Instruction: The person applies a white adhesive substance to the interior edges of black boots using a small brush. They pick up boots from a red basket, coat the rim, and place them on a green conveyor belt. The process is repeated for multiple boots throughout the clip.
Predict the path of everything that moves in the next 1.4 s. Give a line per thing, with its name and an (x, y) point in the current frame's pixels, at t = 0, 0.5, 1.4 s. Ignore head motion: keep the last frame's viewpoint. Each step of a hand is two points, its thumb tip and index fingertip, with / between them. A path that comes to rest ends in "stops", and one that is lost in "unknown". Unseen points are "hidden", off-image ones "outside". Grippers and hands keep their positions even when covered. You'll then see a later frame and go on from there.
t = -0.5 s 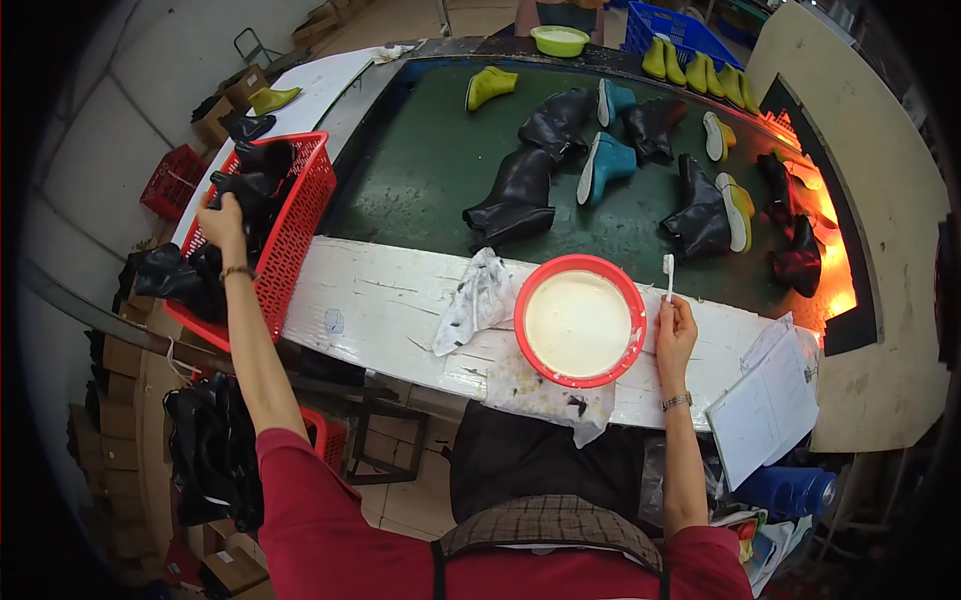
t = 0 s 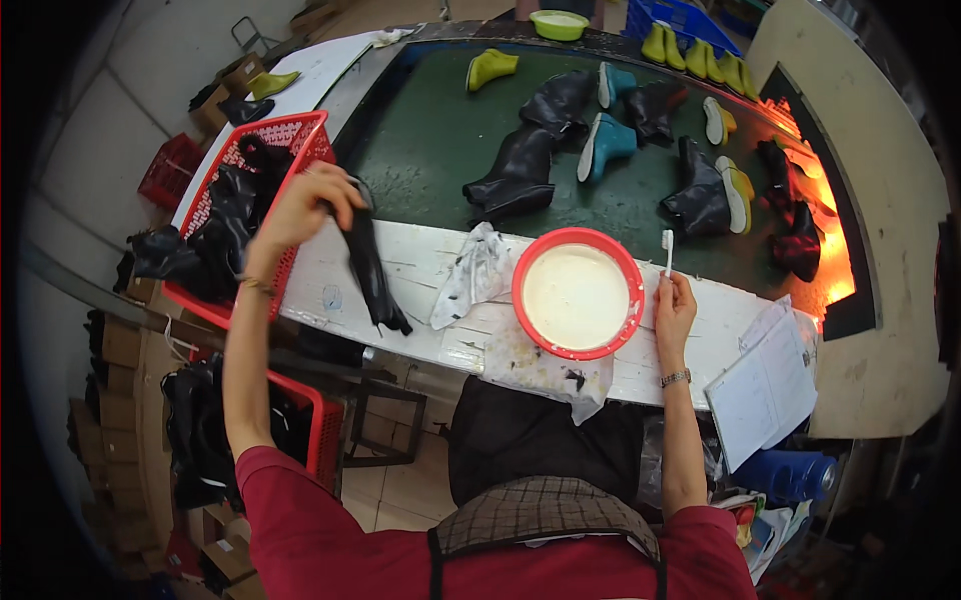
black boot: (366, 255) (411, 232) (354, 225)
small white brush: (668, 255) (668, 258) (687, 251)
left hand: (317, 216)/(341, 222) (513, 219)/(521, 165) (349, 227)/(332, 193)
right hand: (664, 279)/(660, 276) (664, 282)/(660, 278) (686, 277)/(679, 270)

